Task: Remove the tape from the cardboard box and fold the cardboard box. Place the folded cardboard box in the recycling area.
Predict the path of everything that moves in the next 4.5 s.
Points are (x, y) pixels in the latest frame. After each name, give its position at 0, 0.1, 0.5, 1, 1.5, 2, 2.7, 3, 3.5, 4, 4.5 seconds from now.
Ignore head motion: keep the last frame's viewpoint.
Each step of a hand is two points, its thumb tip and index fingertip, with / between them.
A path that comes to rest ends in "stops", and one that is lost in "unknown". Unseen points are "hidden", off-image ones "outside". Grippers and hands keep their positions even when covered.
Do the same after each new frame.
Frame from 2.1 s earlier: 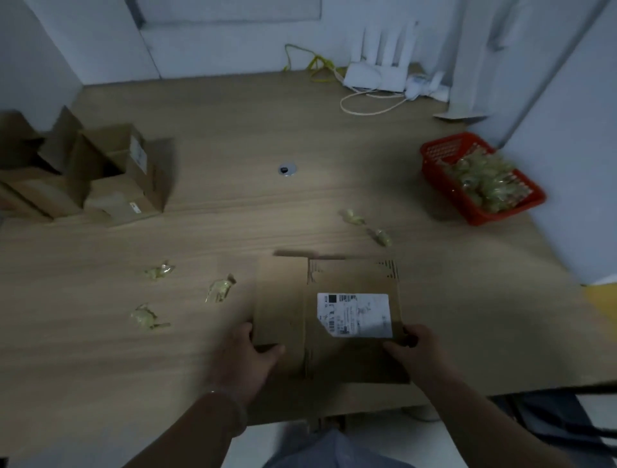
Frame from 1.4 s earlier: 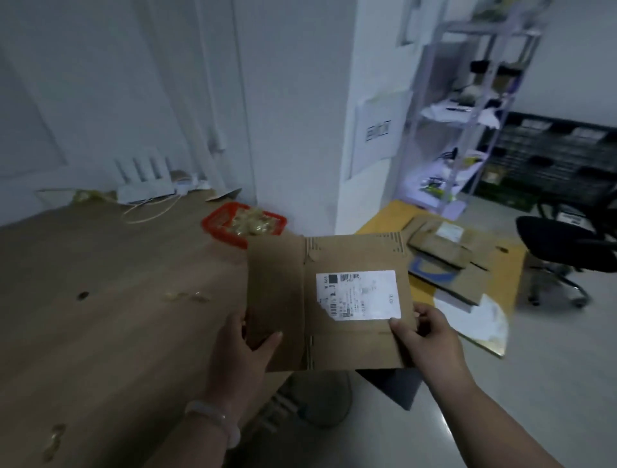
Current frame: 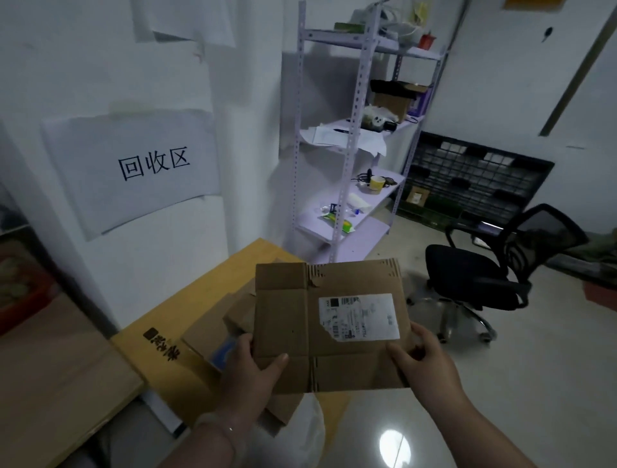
flattened cardboard box with large white shipping label: (332, 326) (319, 308) (288, 295) (288, 287) (300, 278) hidden hidden hidden hidden hidden hidden
left hand: (285, 349)/(266, 335) (278, 335)/(260, 324) (261, 335)/(241, 331) (274, 330)/(254, 330) (212, 350)/(171, 353) unknown
right hand: (388, 341)/(403, 319) (370, 321)/(384, 301) (326, 294)/(333, 276) (313, 284)/(309, 274) (248, 319)/(219, 288) outside unknown

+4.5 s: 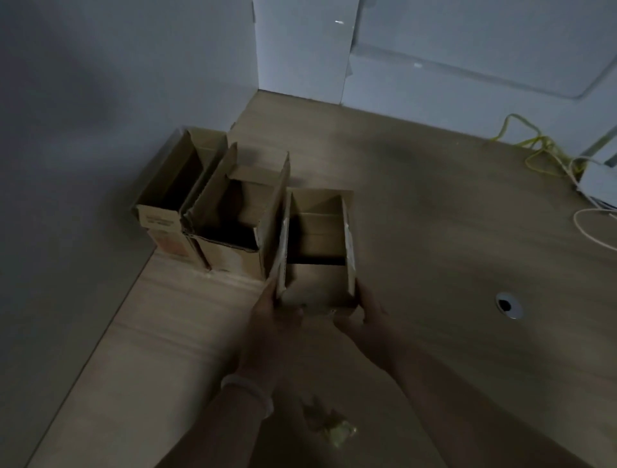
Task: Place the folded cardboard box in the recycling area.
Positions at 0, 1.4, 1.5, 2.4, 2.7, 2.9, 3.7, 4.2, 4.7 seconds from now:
SIBIONICS cardboard box with 134 label: (317, 256) outside outside outside outside outside outside outside outside
left hand: (300, 309)/(285, 279) outside outside outside outside outside outside outside outside
right hand: (333, 314)/(351, 277) outside outside outside outside outside outside outside outside

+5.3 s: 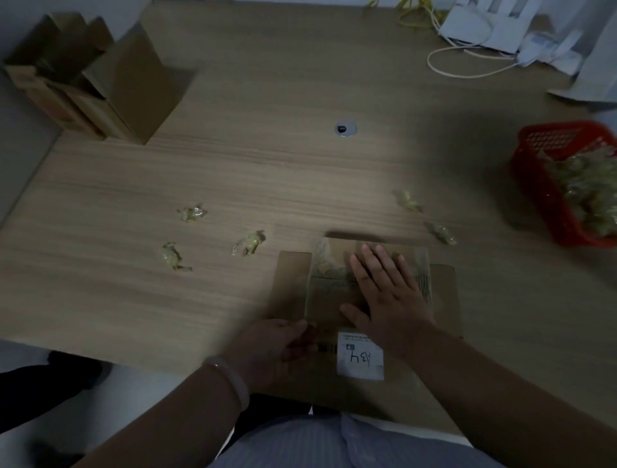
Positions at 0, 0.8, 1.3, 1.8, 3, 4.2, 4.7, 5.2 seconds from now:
SIBIONICS cardboard box with 134 label: (364, 305) (366, 305) (365, 303) (365, 301) (365, 300) (363, 301) (364, 301) (352, 306)
strip of clear packing tape: (330, 282) (321, 284) (327, 272) (328, 269) (329, 264) (319, 270) (325, 270) (364, 280)
left hand: (307, 323)/(315, 329) (297, 281)/(297, 287) (302, 294)/(308, 280) (302, 268)/(297, 274) (312, 235)/(312, 238) (308, 273)/(305, 276) (320, 273)/(316, 256) (336, 280)/(330, 235)
right hand: (343, 302)/(356, 257) (345, 303)/(354, 255) (344, 301)/(354, 253) (343, 300)/(355, 253) (342, 302)/(354, 253) (342, 302)/(354, 253) (342, 301)/(354, 253) (353, 294)/(349, 248)

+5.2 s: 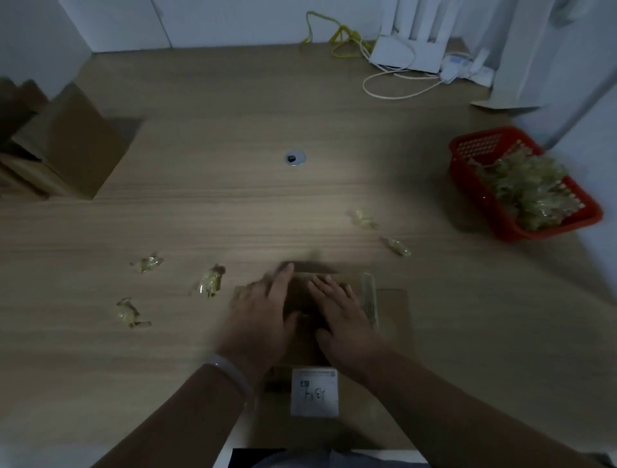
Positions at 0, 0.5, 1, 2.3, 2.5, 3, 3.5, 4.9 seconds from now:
strip of clear packing tape: (318, 311) (347, 313) (355, 314) (356, 311) (358, 312) (357, 309) (359, 313) (364, 313)
left hand: (298, 312)/(287, 267) (329, 326)/(326, 276) (331, 324)/(326, 274) (332, 326)/(326, 275) (332, 325)/(326, 276) stops
right hand: (316, 323)/(306, 277) (366, 269)/(362, 278) (380, 275)/(383, 284) (380, 308)/(383, 310) (379, 301)/(382, 302) (382, 317)/(372, 325) (375, 357)/(381, 370) (381, 312)/(373, 306)

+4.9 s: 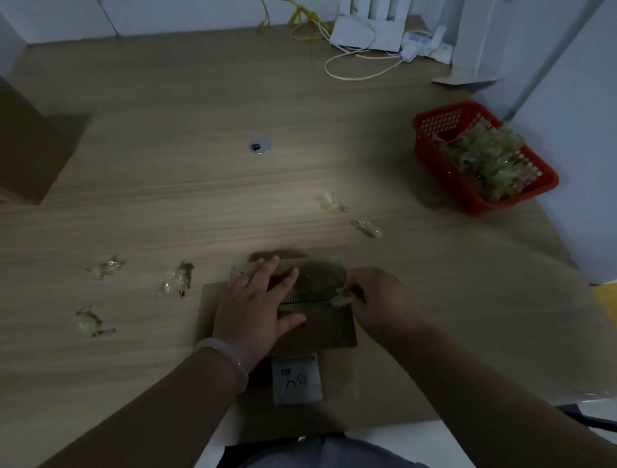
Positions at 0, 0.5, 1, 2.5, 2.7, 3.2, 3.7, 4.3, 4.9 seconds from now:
strip of clear packing tape: (335, 297) (311, 293) (305, 292) (302, 300) (300, 298) (273, 294) (271, 298) (235, 295) (251, 304)
left hand: (304, 308)/(295, 262) (305, 310)/(295, 269) (296, 293)/(294, 291) (295, 292)/(291, 294) (299, 300)/(288, 285) (258, 302)/(253, 301) (268, 303)/(270, 286) (227, 301)/(222, 304) (255, 319)/(245, 295)
right hand: (352, 294)/(344, 290) (320, 292)/(309, 281) (318, 298)/(314, 272) (317, 317)/(313, 288) (317, 318)/(315, 290) (319, 317)/(314, 282) (319, 318)/(316, 286) (298, 328)/(304, 278) (298, 328)/(302, 279)

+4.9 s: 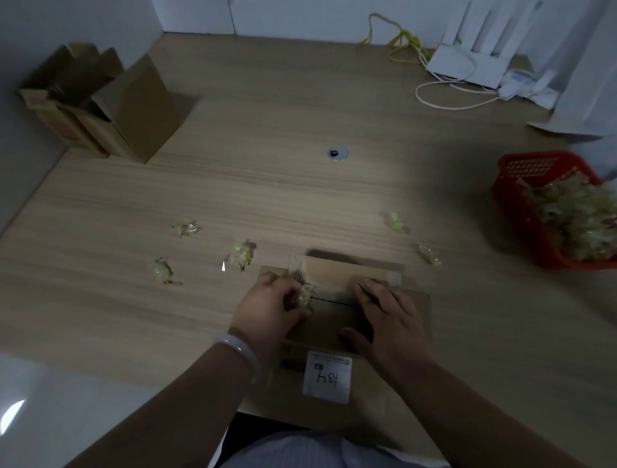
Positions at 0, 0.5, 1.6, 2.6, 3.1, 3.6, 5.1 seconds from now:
SIBIONICS cardboard box with 134 label: (339, 320) (338, 320) (341, 319) (338, 314) (349, 286) (369, 295) (345, 329)
strip of clear packing tape: (303, 294) (274, 287) (210, 239) stops
left hand: (307, 309)/(302, 284) (276, 296)/(268, 283) (232, 274)/(237, 269) (326, 322)/(295, 248) (321, 298)/(291, 231) (283, 334)/(324, 306) (312, 336)/(308, 298)
right hand: (344, 328)/(356, 285) (345, 328)/(358, 286) (382, 333)/(404, 301) (353, 320)/(389, 271) (376, 299)/(402, 247) (468, 288)/(430, 293) (380, 352)/(396, 314)

